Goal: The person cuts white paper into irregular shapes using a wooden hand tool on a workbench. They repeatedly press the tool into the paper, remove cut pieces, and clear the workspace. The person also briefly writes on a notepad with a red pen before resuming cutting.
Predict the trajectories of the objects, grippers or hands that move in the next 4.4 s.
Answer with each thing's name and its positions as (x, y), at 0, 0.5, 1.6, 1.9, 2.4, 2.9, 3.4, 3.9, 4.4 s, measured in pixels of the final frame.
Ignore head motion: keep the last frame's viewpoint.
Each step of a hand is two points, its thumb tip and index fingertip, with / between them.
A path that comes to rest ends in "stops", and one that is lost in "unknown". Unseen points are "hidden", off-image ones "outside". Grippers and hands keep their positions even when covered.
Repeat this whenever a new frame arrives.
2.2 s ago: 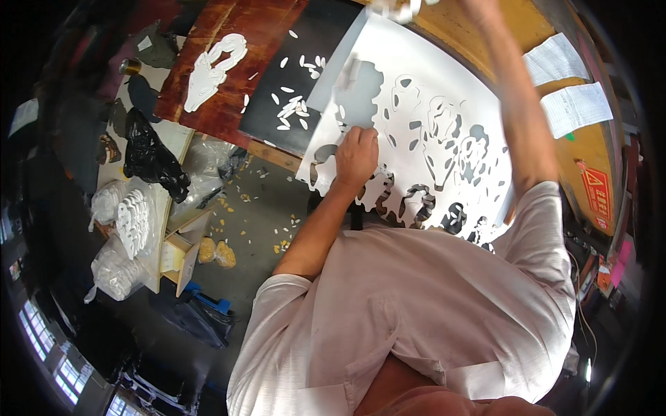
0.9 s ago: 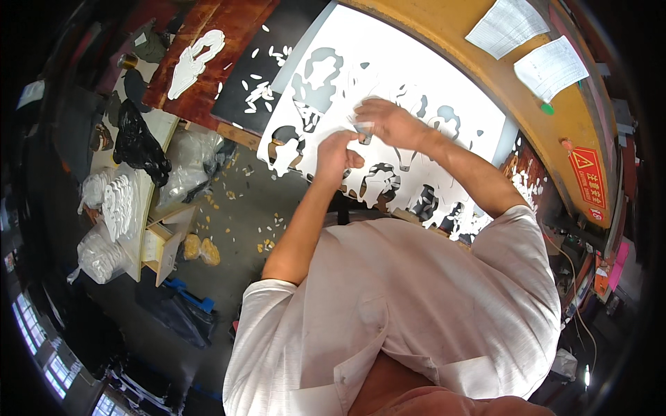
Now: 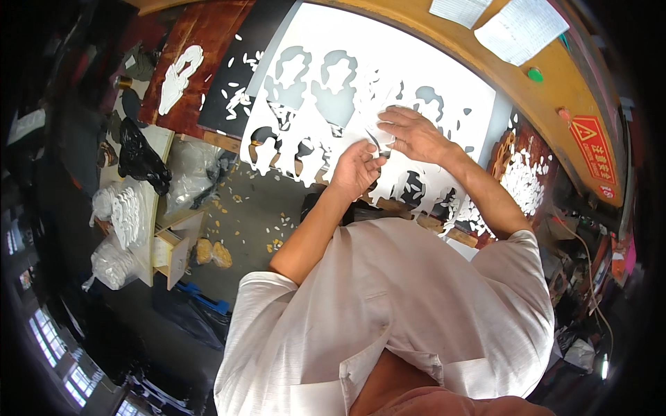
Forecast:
large white paper sheet: (369, 104) (384, 111) (388, 119) (396, 121) (403, 116) (414, 114) (406, 109) (389, 112) (323, 107)
bunch of white paper cutouts: hidden (414, 18) (441, 123) (495, 109) (462, 146) (466, 147) (470, 142) (552, 96) (288, 74)
left hand: (366, 141)/(371, 148) (373, 161)/(377, 167) (420, 183)/(412, 190) (448, 184)/(440, 185) (442, 155)/(428, 157) (442, 148)/(433, 154) (445, 139)/(438, 146) (451, 135)/(437, 128) (247, 89)/(273, 91)
right hand: (394, 143)/(383, 125) (450, 26)/(445, 17) (467, 127)/(461, 121) (507, 138)/(504, 121) (466, 169)/(466, 156) (465, 167)/(462, 152) (467, 159)/(468, 143) (577, 98)/(575, 84) (285, 50)/(291, 40)

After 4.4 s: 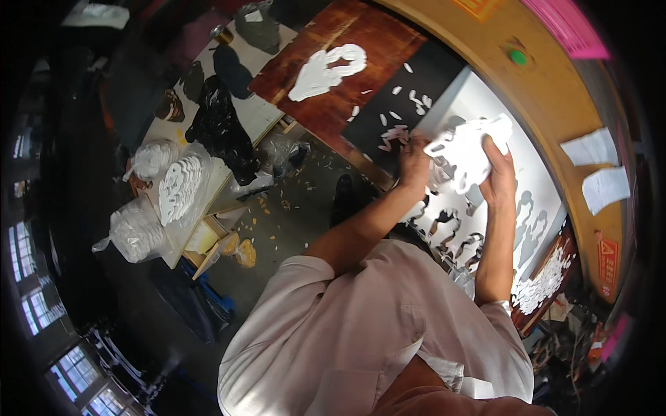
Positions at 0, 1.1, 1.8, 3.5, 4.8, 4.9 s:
large white paper sheet: (494, 198) (491, 183) (480, 189) (483, 188) (488, 197) (488, 197)
wooden cutting die: (547, 256) (547, 256) (547, 256) (543, 243) (467, 123) (467, 123)
bunch of white paper cutouts: (468, 148) (333, 70) stops
left hand: (415, 131)/(431, 144) (309, 96)/(301, 79) (392, 155)/(381, 158) (467, 196)/(473, 188) (420, 161)/(431, 150) (420, 162)/(430, 151)
right hand: (489, 135)/(485, 122) (431, 153)/(436, 142) (506, 283)/(498, 286) (540, 260)/(539, 250) (449, 129)/(466, 124) (449, 129)/(465, 125)

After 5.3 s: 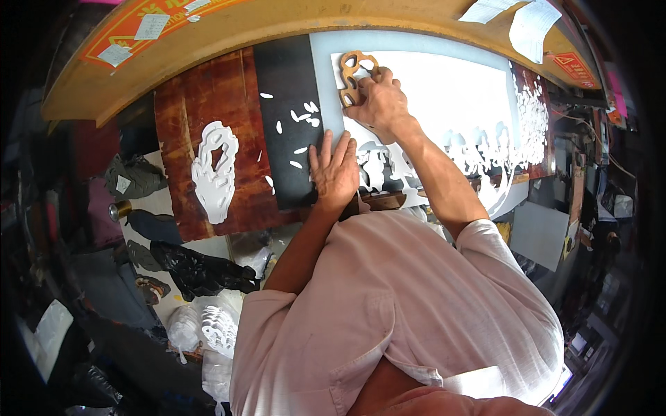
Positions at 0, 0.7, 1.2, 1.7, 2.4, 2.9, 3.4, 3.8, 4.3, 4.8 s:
wooden cutting die: (359, 85) (360, 85) (375, 89) (375, 89) (378, 84) (373, 100) stops
sliding wooden board with grey cutting mat: (395, 120) (395, 120) (388, 121) (398, 107) (402, 113) (403, 117) (410, 106) (422, 113) (419, 107) (418, 134)
left hand: (355, 161)/(352, 144) (352, 163)/(351, 146) (331, 178)/(331, 171) (326, 140)/(317, 148) (330, 146)/(320, 155) (322, 133)/(312, 141) (304, 116)/(295, 120) (297, 116)/(287, 118) (303, 117)/(293, 117) (311, 175)/(307, 173)
right hand: (353, 110)/(362, 87) (353, 116)/(361, 92) (438, 116)/(435, 114) (416, 130)/(420, 119) (375, 105)/(389, 96) (433, 144)/(438, 128) (526, 162)/(534, 155) (497, 154)/(499, 145) (482, 154)/(480, 153) (470, 183)/(472, 173)

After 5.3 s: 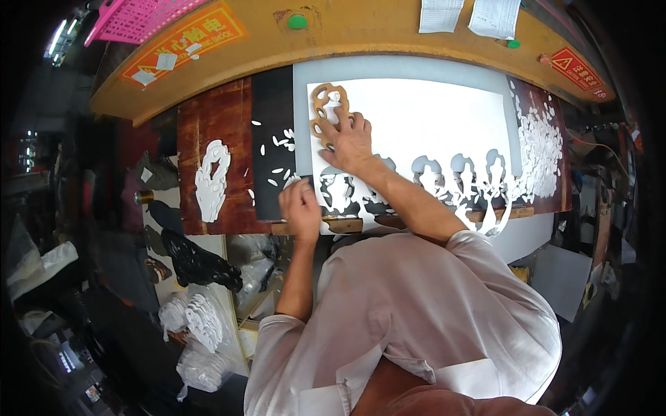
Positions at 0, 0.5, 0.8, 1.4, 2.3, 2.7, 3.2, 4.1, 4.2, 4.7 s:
wooden cutting die: (331, 116) (369, 87) (383, 97) (370, 110) (369, 106) stops
white paper cutout: hidden hidden (374, 102) (285, 178) (322, 177) (323, 179) (318, 171) (214, 184) stops
left hand: (310, 187)/(309, 181) (332, 175)/(331, 164) (368, 157)/(355, 140) (269, 204)/(279, 203) (317, 213)/(320, 196) (317, 213)/(319, 195) (305, 210)/(310, 202) (201, 220)/(191, 223) (213, 220)/(199, 221) (354, 148)/(354, 138)
right hand: (327, 151)/(326, 120) (370, 84)/(363, 73) (385, 97)/(380, 83) (373, 138)/(366, 119) (334, 147)/(332, 150) (322, 124)/(319, 112) (347, 121)/(338, 122) (234, 133)/(236, 127) (274, 130)/(272, 125) (370, 141)/(371, 114)

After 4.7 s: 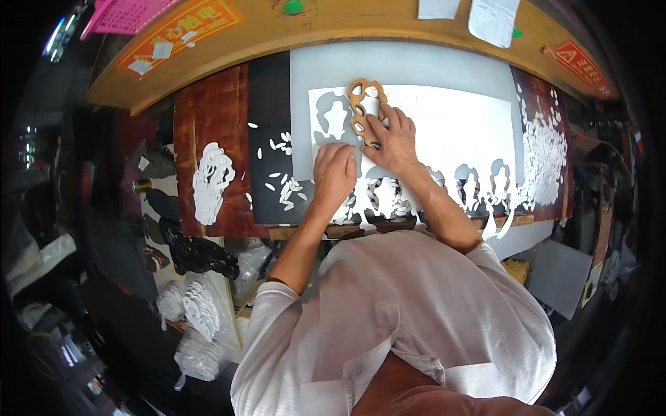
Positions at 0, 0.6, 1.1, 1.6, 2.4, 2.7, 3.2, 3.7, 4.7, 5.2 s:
large white paper sheet: (416, 148) (412, 152) (407, 154) (418, 149) (416, 221) stops
wooden cutting die: (368, 112) (484, 132) (417, 134) (382, 120) (390, 124) hidden hidden hidden (376, 239) (409, 248)
sliding wooden board with grey cutting mat: (390, 135) (390, 135) (390, 135) (390, 135) (402, 151) (410, 166) (397, 173) (401, 174) (410, 200) (410, 200)
left hand: (351, 157)/(351, 147) (434, 126)/(426, 104) (339, 148)/(334, 130) (334, 149)/(327, 131) (345, 200)/(342, 188) (343, 196)/(340, 194) (338, 189)/(335, 186) (343, 198)/(339, 199) (384, 275)/(382, 274) (388, 271)/(383, 275)
right hand: (369, 148)/(371, 119) (475, 158)/(488, 138) (416, 170)/(417, 149) (386, 153)/(382, 135) (470, 171)/(468, 165) (485, 175)/(497, 160) (456, 193)/(458, 184) (447, 199)/(448, 198) (373, 260)/(379, 238) (399, 247)/(396, 220)

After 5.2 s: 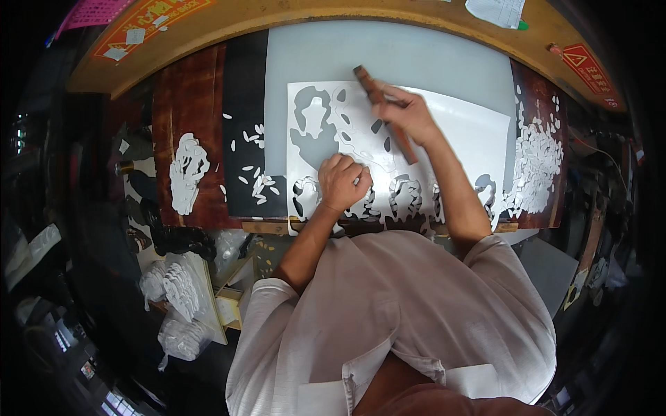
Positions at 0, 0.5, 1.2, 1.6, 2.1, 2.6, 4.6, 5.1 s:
large white paper sheet: (398, 151) (398, 151) (398, 151) (398, 151) (398, 151) (398, 151) (398, 151) (386, 86)
wooden cutting die: (385, 114) (422, 103) (527, 219) (531, 162) (523, 169) stops
white paper cutout: (362, 140) (362, 140) (362, 140) (362, 140) (362, 140) (362, 140) (326, 11) (296, 14)
left hand: (364, 169)/(358, 173) (392, 165)/(384, 139) (379, 157)/(378, 138) (387, 172)/(382, 134) (380, 174)/(376, 140) (372, 158)/(370, 142) (298, 24)/(305, 27) (267, 18)/(277, 16)
right hand: (373, 111)/(368, 88) (420, 92)/(417, 75) (543, 225)/(537, 208) (512, 169)/(524, 152) (402, 148)/(404, 128) (390, 143)/(392, 129) (374, 39)/(376, 40) (355, 22)/(358, 12)

